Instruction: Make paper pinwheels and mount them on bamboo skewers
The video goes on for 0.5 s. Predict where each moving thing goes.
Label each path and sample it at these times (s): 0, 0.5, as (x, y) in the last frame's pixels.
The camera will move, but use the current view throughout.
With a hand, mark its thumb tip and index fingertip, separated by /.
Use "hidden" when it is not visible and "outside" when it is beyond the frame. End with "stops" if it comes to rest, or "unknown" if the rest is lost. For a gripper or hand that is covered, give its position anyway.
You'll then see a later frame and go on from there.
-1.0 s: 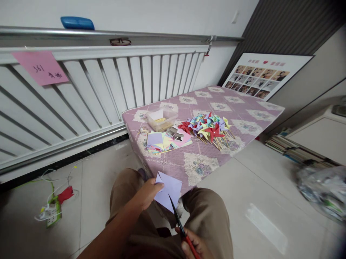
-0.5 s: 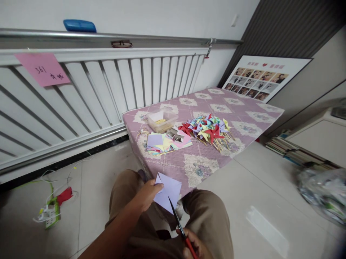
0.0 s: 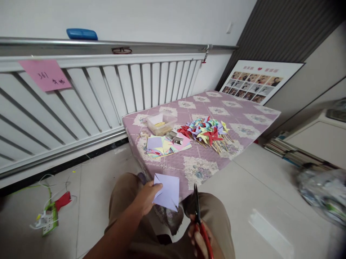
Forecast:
lavender paper square: (167, 191) (173, 209)
red-handled scissors: (199, 222) (195, 203)
left hand: (165, 185)/(166, 186) (171, 200)/(172, 202)
right hand: (193, 225)/(191, 213) (184, 204)/(187, 195)

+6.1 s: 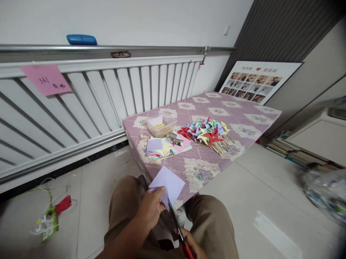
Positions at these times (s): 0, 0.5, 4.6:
lavender paper square: (167, 186) (172, 199) (173, 190)
left hand: (166, 186)/(167, 185) (168, 198)/(170, 198) (170, 190)/(172, 183)

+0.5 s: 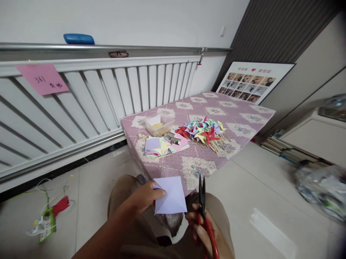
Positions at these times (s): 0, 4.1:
lavender paper square: (170, 195) (171, 187)
left hand: (166, 194)/(168, 194) (168, 187)/(169, 180)

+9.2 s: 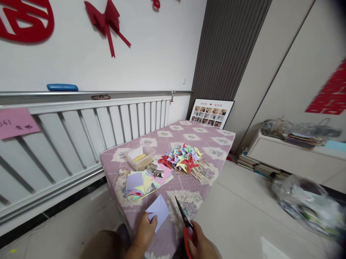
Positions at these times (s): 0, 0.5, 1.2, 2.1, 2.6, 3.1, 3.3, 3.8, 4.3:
lavender paper square: (158, 212) (158, 211) (153, 215) (153, 256) outside outside outside outside outside
red-handled scissors: hidden (175, 192) (176, 201) stops
left hand: (157, 215)/(157, 214) (158, 216)/(156, 215) (153, 218)/(152, 216) outside/(151, 257) outside unknown

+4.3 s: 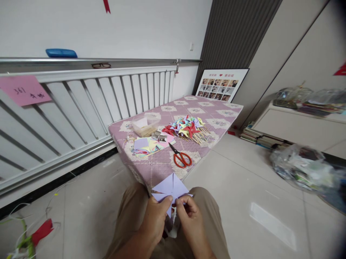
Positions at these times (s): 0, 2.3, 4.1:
lavender paper square: (172, 191) (177, 192) (161, 190)
right hand: (177, 198)/(177, 209) (178, 194)/(177, 193) (169, 206)/(164, 201)

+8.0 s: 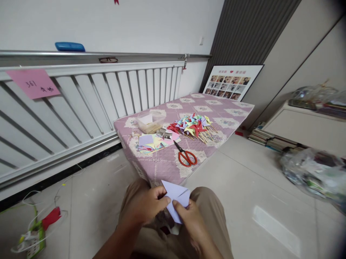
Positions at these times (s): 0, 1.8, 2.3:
lavender paper square: (175, 199) hidden (165, 191)
right hand: (172, 200)/(171, 198) (174, 200)/(176, 196) (169, 207)/(165, 203)

